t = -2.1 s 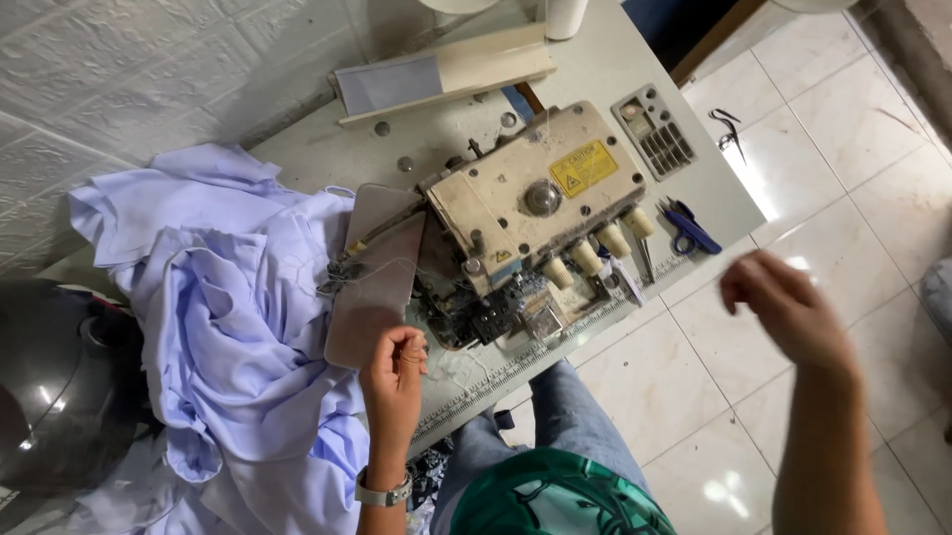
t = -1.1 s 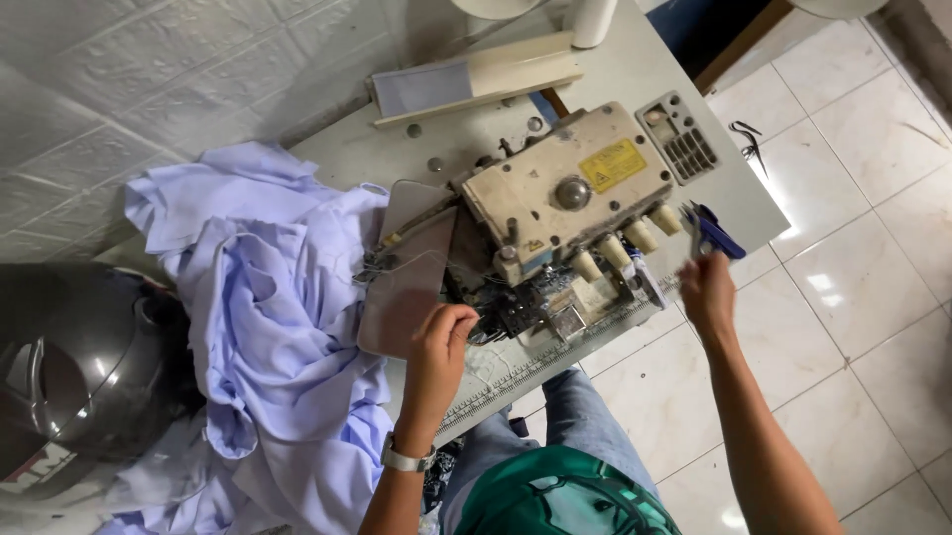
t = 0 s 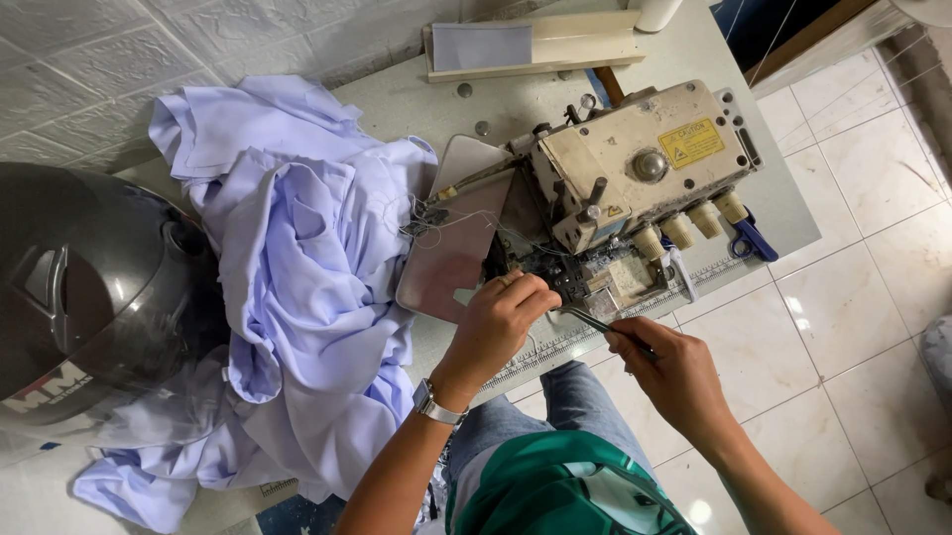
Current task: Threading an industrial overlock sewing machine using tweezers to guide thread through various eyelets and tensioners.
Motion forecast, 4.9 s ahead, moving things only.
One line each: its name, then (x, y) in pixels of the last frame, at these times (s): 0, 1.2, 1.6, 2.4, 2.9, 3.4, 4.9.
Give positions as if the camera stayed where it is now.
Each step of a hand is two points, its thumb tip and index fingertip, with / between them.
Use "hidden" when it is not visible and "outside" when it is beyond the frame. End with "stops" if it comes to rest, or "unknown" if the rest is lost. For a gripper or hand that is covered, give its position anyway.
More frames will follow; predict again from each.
curved metal tweezers: (607, 330) (567, 295) (563, 295) (558, 283) (548, 267) (539, 266) (539, 264)
thin white sewing thread: (534, 339) (540, 269) (544, 276) (550, 269) (538, 260) stops
left hand: (545, 298)/(557, 302) (517, 273)/(538, 255) (524, 279)/(546, 261) (530, 273)/(549, 256) (511, 282)/(523, 265) (538, 370)/(555, 356) (534, 369)/(550, 358)
right hand: (610, 342)/(605, 333) (590, 313)/(590, 297) (587, 312)/(586, 303) (581, 298)/(583, 293) (584, 292)/(589, 291) (583, 278)/(586, 288) (584, 278)/(590, 286)

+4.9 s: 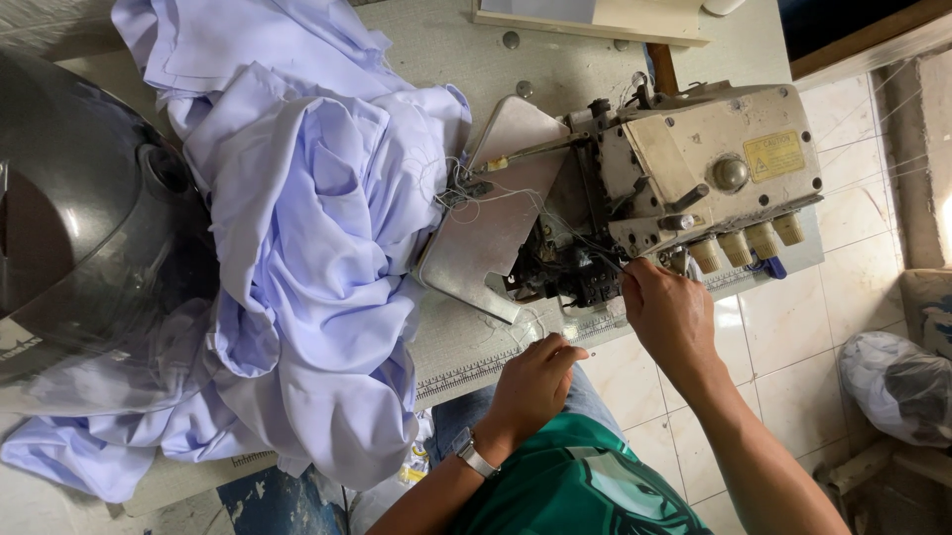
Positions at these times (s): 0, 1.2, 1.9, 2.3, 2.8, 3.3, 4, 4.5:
left hand: (566, 366)/(583, 356) (560, 359)/(578, 349) (574, 316)/(584, 304) (581, 327)/(592, 316) (575, 331)/(586, 320) (577, 338)/(586, 327) stops

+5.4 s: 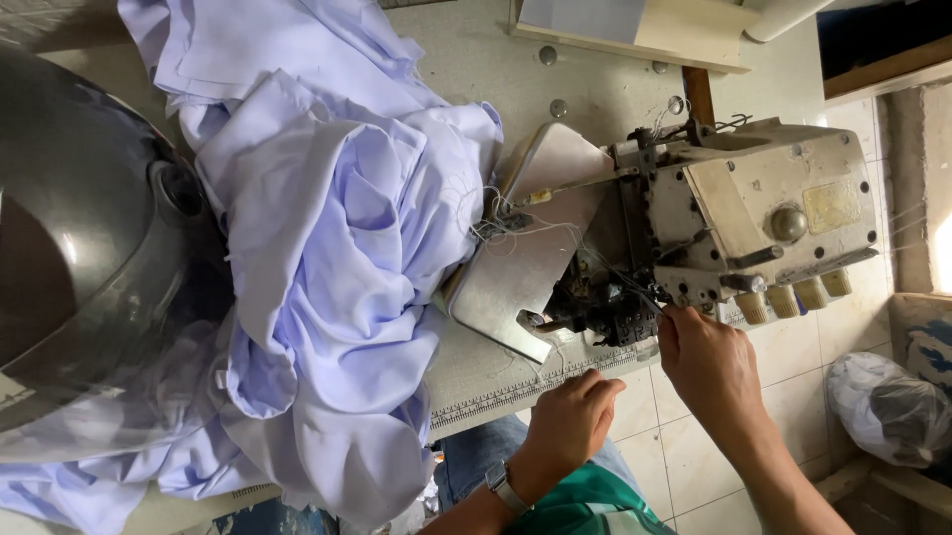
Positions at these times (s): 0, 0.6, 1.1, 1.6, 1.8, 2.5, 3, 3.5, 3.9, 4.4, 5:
curved metal tweezers: (654, 303) (651, 305) (651, 304) (650, 302) (650, 303) (653, 306) (651, 304) (651, 306) (652, 305) (655, 307) (683, 388)
thin white sewing thread: (562, 357) (560, 353) (557, 353) (558, 353) (558, 353) (561, 355) (560, 353) (560, 353) (561, 352) (561, 352) (644, 352)
left hand: (605, 402)/(620, 387) (598, 395)/(614, 381) (597, 393)/(611, 379) (594, 392)/(608, 378) (593, 391)/(607, 376) (593, 389)/(606, 377) (589, 388)/(603, 374) (589, 388)/(601, 376) (589, 386)/(600, 371) (586, 386)/(600, 371) (652, 380)/(657, 367)
right hand: (666, 319)/(671, 338) (661, 321)/(672, 343) (661, 322)/(670, 339) (662, 321)/(670, 336) (663, 322)/(672, 336) (664, 325)/(673, 340) (662, 324)/(670, 336) (661, 323)/(673, 338) (663, 323)/(670, 338) (665, 325)/(674, 337) (699, 412)/(687, 415)

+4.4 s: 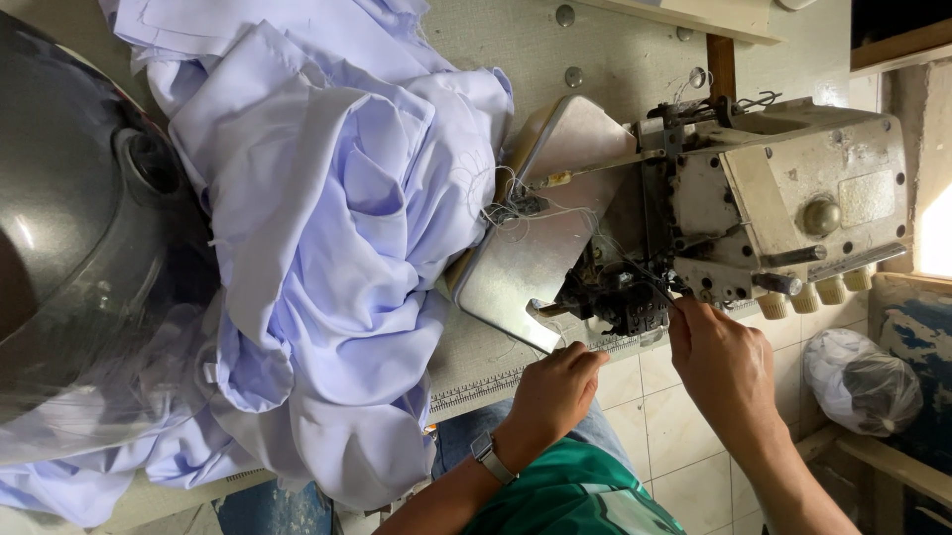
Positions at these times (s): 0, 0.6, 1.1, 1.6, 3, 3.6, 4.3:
curved metal tweezers: (665, 294) (693, 381) (720, 412) (720, 396) (665, 300) stops
thin white sewing thread: (564, 337) (659, 347) (704, 374) (640, 326) (627, 272) stops
left hand: (588, 372)/(604, 358) (667, 377)/(671, 362) (700, 406)/(701, 381) (619, 339)/(625, 358) (600, 265)/(619, 256) stops
right hand: (675, 313)/(683, 326) (709, 406)/(696, 408) (729, 428)/(719, 429) (728, 415)/(728, 409) (670, 315)/(672, 310) (672, 314)/(673, 314) (678, 314)/(675, 319)

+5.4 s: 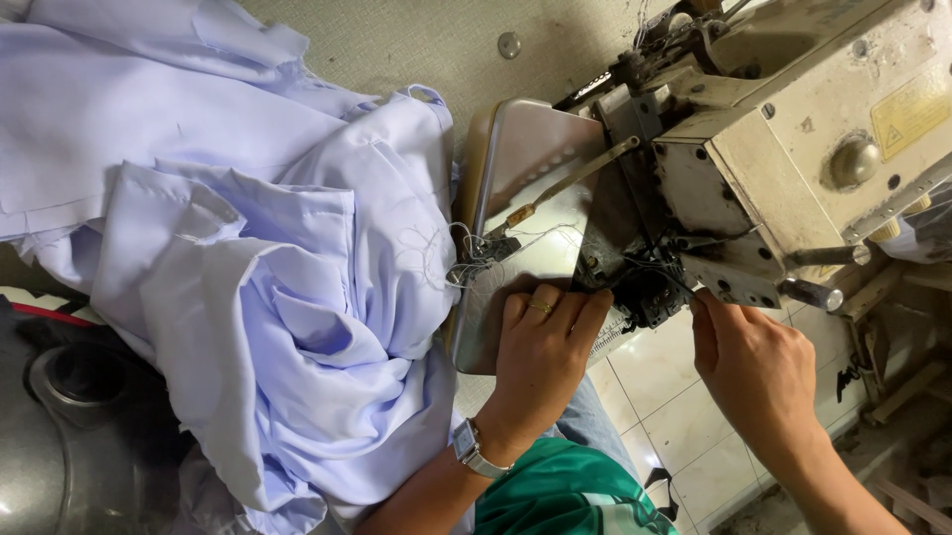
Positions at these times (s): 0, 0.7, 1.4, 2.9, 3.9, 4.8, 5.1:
curved metal tweezers: (686, 288) (682, 283) (684, 284) (680, 284) (681, 390) (646, 331) (713, 390)
left hand: (586, 305)/(608, 294) (581, 306)/(602, 295) (581, 306)/(602, 295) (577, 307)/(601, 295) (601, 339)/(609, 359) (625, 369)/(625, 375) (615, 388)/(621, 388)
right hand: (702, 306)/(704, 320) (697, 300)/(703, 321) (696, 301)/(704, 321) (693, 302)/(705, 320) (683, 401)/(678, 396) (653, 333)/(640, 290) (701, 404)/(711, 402)

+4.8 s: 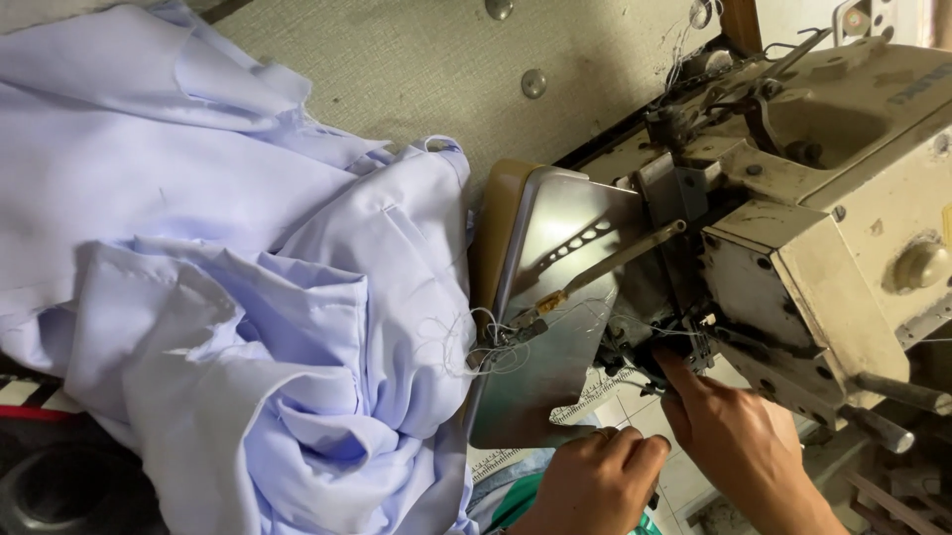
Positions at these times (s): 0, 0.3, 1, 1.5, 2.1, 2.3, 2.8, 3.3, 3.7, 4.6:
curved metal tweezers: (665, 394) (733, 462) (728, 512) (703, 465) (713, 523) outside outside outside outside (606, 399)
thin white sewing thread: (669, 333) (666, 334) (644, 415) (685, 515) outside outside outside outside outside (587, 412)
left hand: (648, 450)/(649, 459) (636, 466)/(642, 467) (645, 413)/(641, 411) (686, 534)/(680, 527) outside outside outside outside outside outside
right hand: (672, 396)/(660, 349) (721, 477)/(729, 473) (715, 521)/(711, 505) (677, 474)/(664, 476) outside outside outside outside outside/(843, 533) (600, 401)/(599, 390)

